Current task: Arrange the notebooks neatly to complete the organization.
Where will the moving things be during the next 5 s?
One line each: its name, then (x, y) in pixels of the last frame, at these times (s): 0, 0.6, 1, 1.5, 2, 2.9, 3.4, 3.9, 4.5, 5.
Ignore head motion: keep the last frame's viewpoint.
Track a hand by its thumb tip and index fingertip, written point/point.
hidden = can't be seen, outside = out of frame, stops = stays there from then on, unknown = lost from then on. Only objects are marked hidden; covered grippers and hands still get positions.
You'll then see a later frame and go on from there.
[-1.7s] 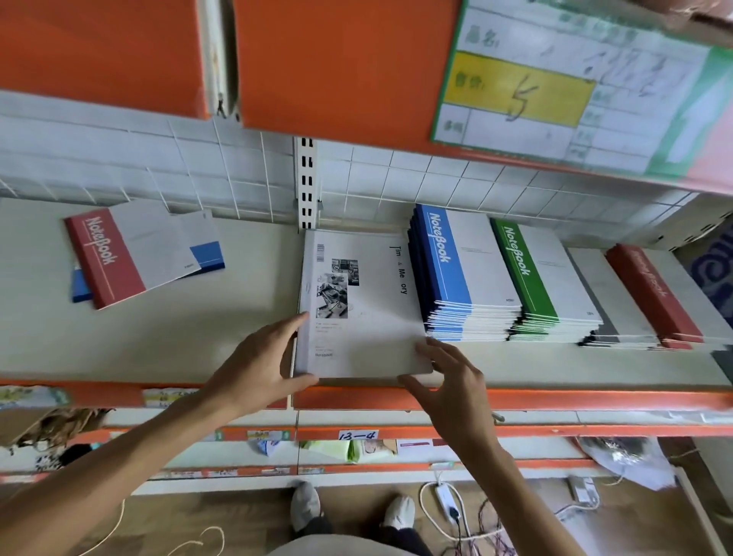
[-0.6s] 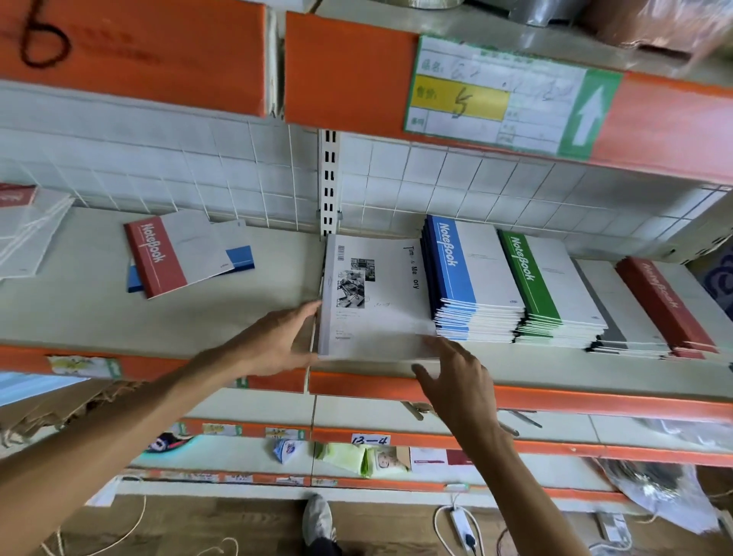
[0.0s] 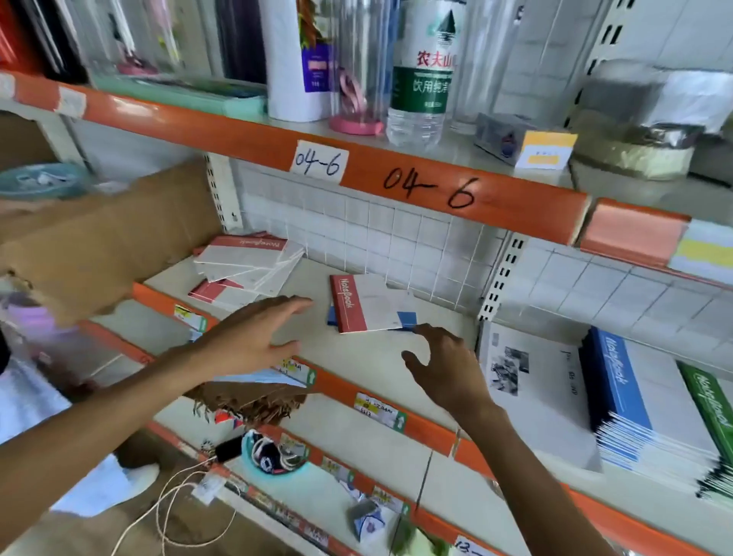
bunch of red and white notebooks: (246, 273) (246, 273) (251, 281) (262, 292) (284, 303) (290, 271) (313, 279) (318, 288) (308, 277) (313, 285)
red and white notebook: (243, 251) (243, 251) (244, 249) (257, 276) (276, 295) (273, 267) (294, 282) (298, 294) (313, 268) (306, 278)
pale blue Fine Day notebook: hidden hidden hidden hidden hidden hidden hidden (306, 242) (291, 232) (293, 230)
left hand: (303, 345)/(314, 301) (219, 271)/(221, 255) (221, 251)/(222, 235) (225, 277)/(227, 261) (248, 260)/(240, 258) (241, 245)/(256, 233) (265, 259)/(278, 235) (268, 267)/(288, 249) (277, 259)/(286, 247) (275, 266)/(280, 251)
right hand: (406, 350)/(411, 323) (269, 297)/(288, 285) (263, 279)/(283, 275) (262, 277)/(284, 285) (292, 291)/(313, 295) (278, 260)/(289, 250) (305, 282)/(316, 266) (315, 294)/(332, 273) (323, 234)/(323, 228) (328, 254)/(337, 236)

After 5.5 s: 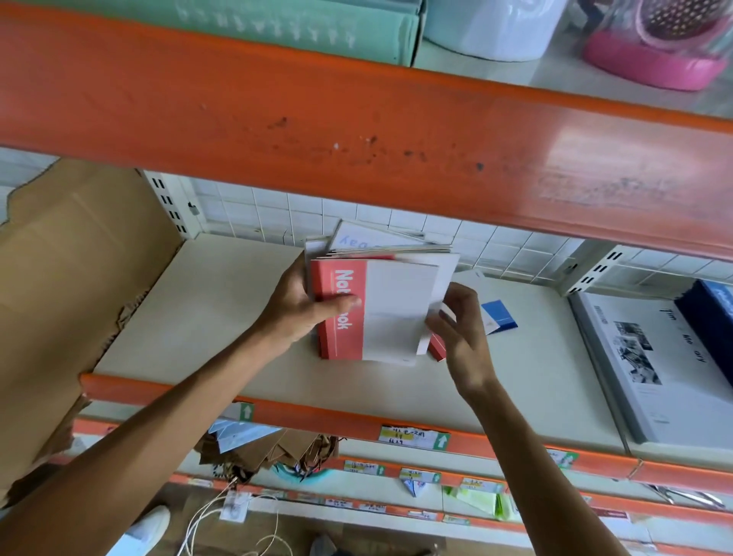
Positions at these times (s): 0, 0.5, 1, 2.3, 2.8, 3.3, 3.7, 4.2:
bunch of red and white notebooks: (380, 305) (373, 307) (383, 310) outside outside outside outside outside
red and white notebook: (378, 310) (374, 316) (385, 310) outside outside outside outside outside
left hand: (356, 305)/(341, 265) (360, 312)/(349, 288) (381, 325)/(371, 299) unknown
right hand: (431, 313)/(436, 291) (374, 313)/(415, 268) (408, 304)/(436, 294) outside outside outside outside outside

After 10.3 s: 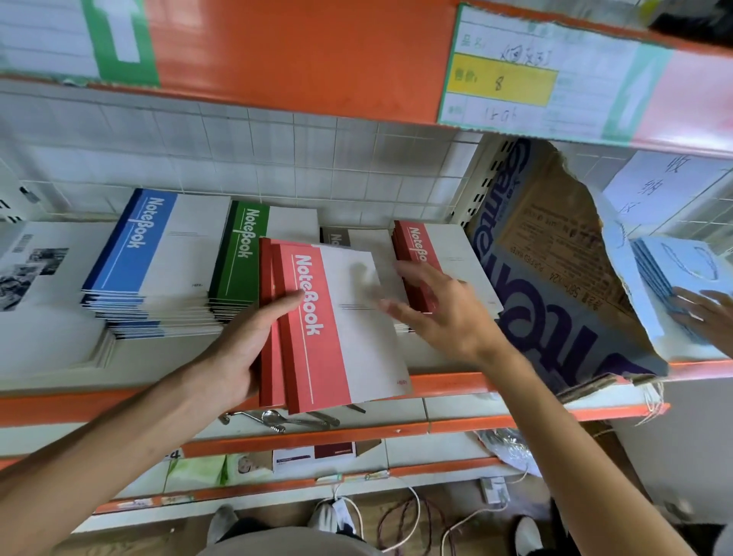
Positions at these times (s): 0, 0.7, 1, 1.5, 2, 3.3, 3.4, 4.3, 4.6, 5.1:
bunch of red and white notebooks: (330, 324) (334, 321) (330, 314) (319, 311) (336, 318) (340, 315) stops
red and white notebook: (341, 326) (441, 276) (452, 269) (450, 265) (450, 265) hidden hidden hidden hidden hidden
red and white notebook: hidden (336, 321) (333, 315) (323, 312) (344, 318) (453, 265) (454, 266) hidden hidden hidden
red and white notebook: hidden hidden hidden hidden hidden hidden (347, 314) (453, 269) (454, 266) (452, 256)
left hand: (312, 293)/(311, 304) (317, 289)/(314, 291) (311, 286)/(310, 290) (303, 285)/(299, 293) (318, 289)/(327, 292) unknown
right hand: (385, 303)/(397, 263) (469, 268)/(473, 242) (405, 277)/(419, 252) (370, 275)/(374, 282) (372, 315)/(378, 314) (404, 275)/(421, 250) (398, 274)/(404, 269) (402, 284)/(428, 260) (411, 274)/(437, 248) (376, 296)/(383, 309)

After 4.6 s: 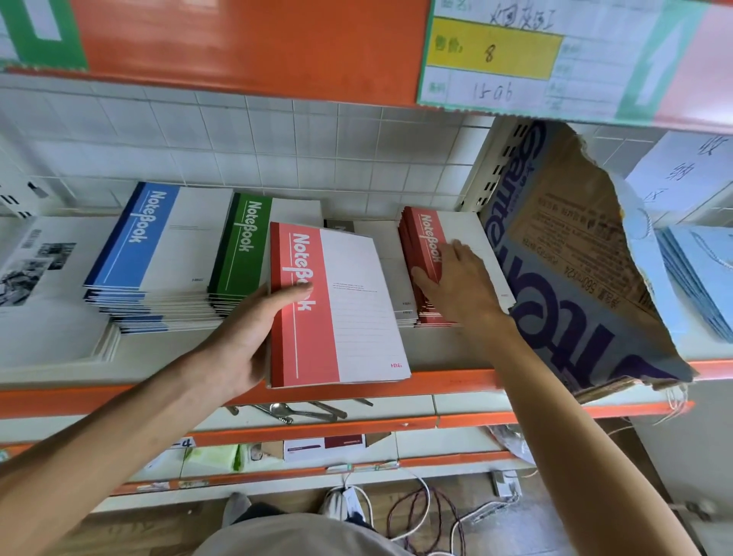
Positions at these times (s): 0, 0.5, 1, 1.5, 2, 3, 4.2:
bunch of red and white notebooks: (336, 306) (335, 308) (401, 287) (452, 258) (443, 256) hidden hidden
pale blue Fine Day notebook: hidden hidden (307, 301) (313, 298) (245, 316) outside outside
pale blue Weather notebook: hidden hidden hidden hidden (190, 341) outside outside
left hand: (317, 286)/(319, 280) (316, 286)/(318, 277) (304, 278)/(311, 275) (291, 271)/(300, 270) (247, 307)/(245, 299) outside outside
right hand: (417, 267)/(445, 240) (377, 292)/(385, 304) (428, 270)/(433, 279) (410, 272)/(428, 245) (306, 255)/(314, 240) outside outside

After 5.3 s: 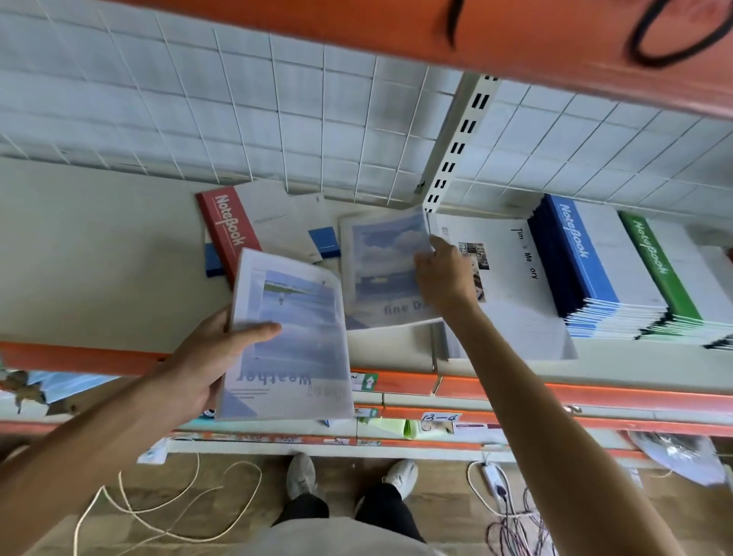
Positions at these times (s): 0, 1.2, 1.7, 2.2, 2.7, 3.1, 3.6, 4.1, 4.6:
pale blue Fine Day notebook: (387, 268) (380, 243) (380, 243) (380, 243) (380, 243) hidden hidden hidden hidden
pale blue Weather notebook: (289, 338) (294, 342) (346, 302) (351, 326) (387, 262) (380, 268) stops
red and white notebook: (254, 227) (254, 227) (254, 227) (254, 227) (254, 227) (254, 227) (254, 227) (257, 237) (260, 262)
blue and white notebook: (317, 233) (317, 233) (317, 233) (317, 233) (317, 233) (317, 233) (317, 233) (199, 242) (202, 241)
left hand: (282, 330)/(280, 312) (300, 329)/(304, 300) (273, 314)/(280, 291) (289, 290)/(285, 265) (274, 285)/(276, 255) (248, 299)/(248, 269) (234, 291)/(234, 264) (204, 287)/(203, 274) (192, 292)/(197, 290)
right hand: (428, 255)/(424, 246) (336, 272)/(345, 223) (412, 264)/(417, 267) (402, 311)/(405, 321) (418, 265)/(432, 276) (407, 298)/(430, 274) (371, 305)/(381, 288) (262, 263)/(289, 255) (264, 272)/(293, 240)

